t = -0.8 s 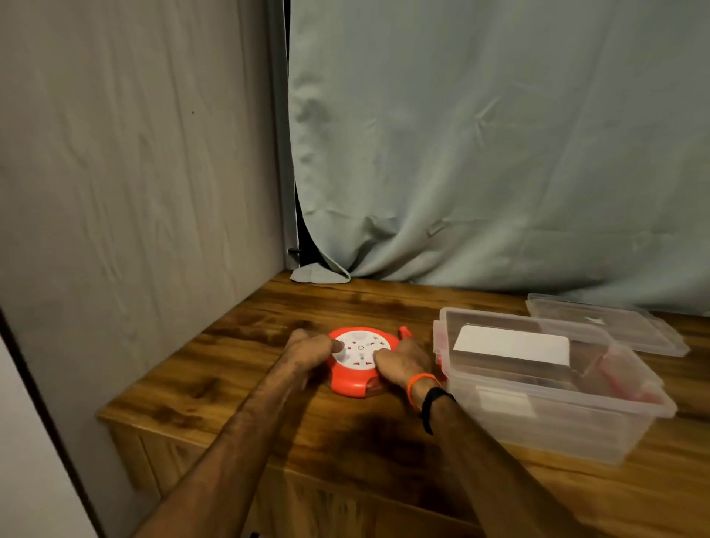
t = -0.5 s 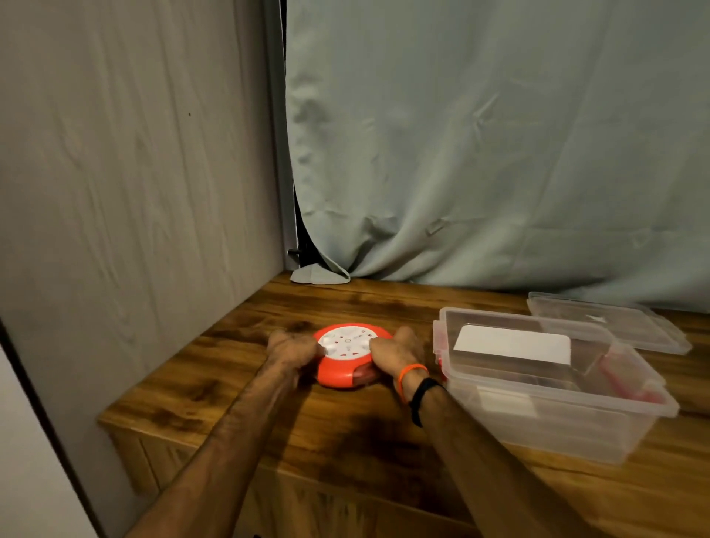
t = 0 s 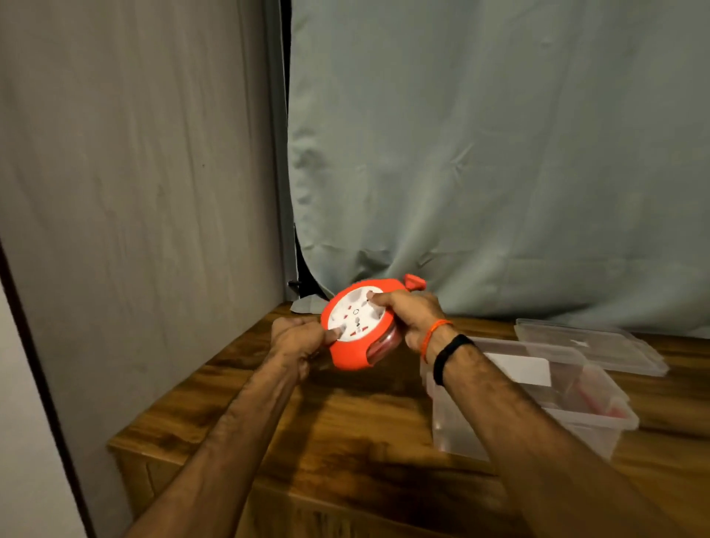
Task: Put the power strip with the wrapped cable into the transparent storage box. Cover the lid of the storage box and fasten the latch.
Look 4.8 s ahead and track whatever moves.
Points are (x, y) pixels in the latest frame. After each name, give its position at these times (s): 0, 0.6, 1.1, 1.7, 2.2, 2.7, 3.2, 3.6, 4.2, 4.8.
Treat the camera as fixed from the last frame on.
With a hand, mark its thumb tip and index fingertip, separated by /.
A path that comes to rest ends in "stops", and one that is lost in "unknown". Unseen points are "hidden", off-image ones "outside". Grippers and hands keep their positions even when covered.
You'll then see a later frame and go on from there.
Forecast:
orange and white round power strip reel: (363, 321) (501, 337) (487, 391) (487, 395) stops
transparent storage box with red latches: (538, 399) (538, 399) (518, 419) (514, 417) (505, 417) stops
transparent plastic lid: (591, 346) (591, 346) (591, 346) (591, 346) (591, 346) (591, 346) (588, 341) (586, 341) (556, 314) (520, 318)
left hand: (343, 337)/(335, 328) (445, 343)/(433, 345) (443, 356)/(429, 354) (440, 357)/(426, 351) (460, 340)/(431, 330) (540, 311)/(510, 296) (564, 331)/(545, 326) (563, 327)/(544, 323) (495, 308)/(477, 297) (432, 324)/(426, 305)
right hand: (366, 300)/(385, 293) (516, 321)/(528, 314) (506, 381)/(504, 373) (569, 389)/(572, 385) (554, 357)/(563, 365) (647, 344)/(658, 341) (643, 350)/(663, 346) (646, 353)/(658, 342) (633, 321)/(649, 314) (608, 338)/(602, 328)

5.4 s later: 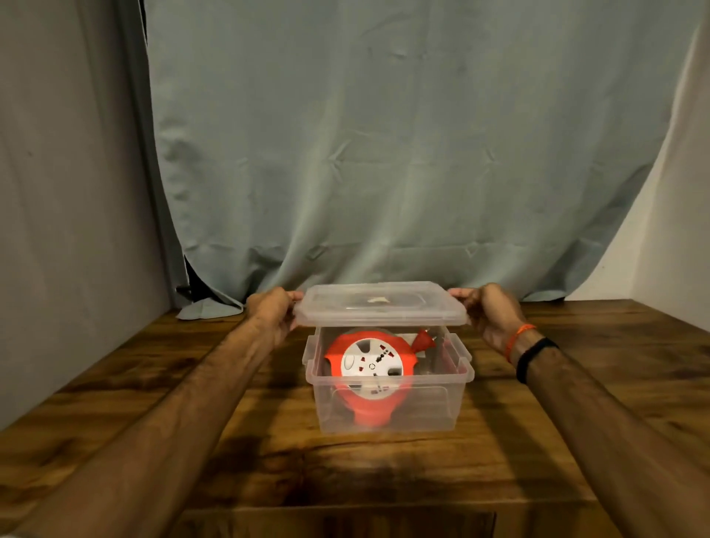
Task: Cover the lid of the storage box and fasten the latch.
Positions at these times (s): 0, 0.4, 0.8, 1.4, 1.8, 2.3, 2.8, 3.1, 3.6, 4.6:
transparent storage box with red latches: (388, 385) (388, 385) (388, 385) (388, 385) (388, 395) (387, 395) (386, 395) (386, 395) (385, 395) (379, 374)
transparent plastic lid: (379, 303) (384, 336) (386, 344) (387, 347) (387, 350) (387, 351) (387, 350) (385, 350) (385, 351) (380, 332)
left hand: (298, 304)/(298, 298) (322, 337)/(318, 329) (322, 349)/(312, 336) (323, 353)/(313, 337) (323, 339)/(319, 330) (322, 338)/(308, 332) (321, 341)/(312, 337) (325, 343)/(307, 340) (326, 336)/(298, 328) (377, 336)/(371, 330)
right hand: (471, 306)/(449, 298) (442, 319)/(445, 327) (447, 334)/(447, 334) (454, 340)/(446, 344) (445, 338)/(435, 337) (438, 344)/(439, 349) (442, 333)/(456, 345) (443, 333)/(457, 342) (444, 332)/(457, 340) (385, 337)/(384, 324)

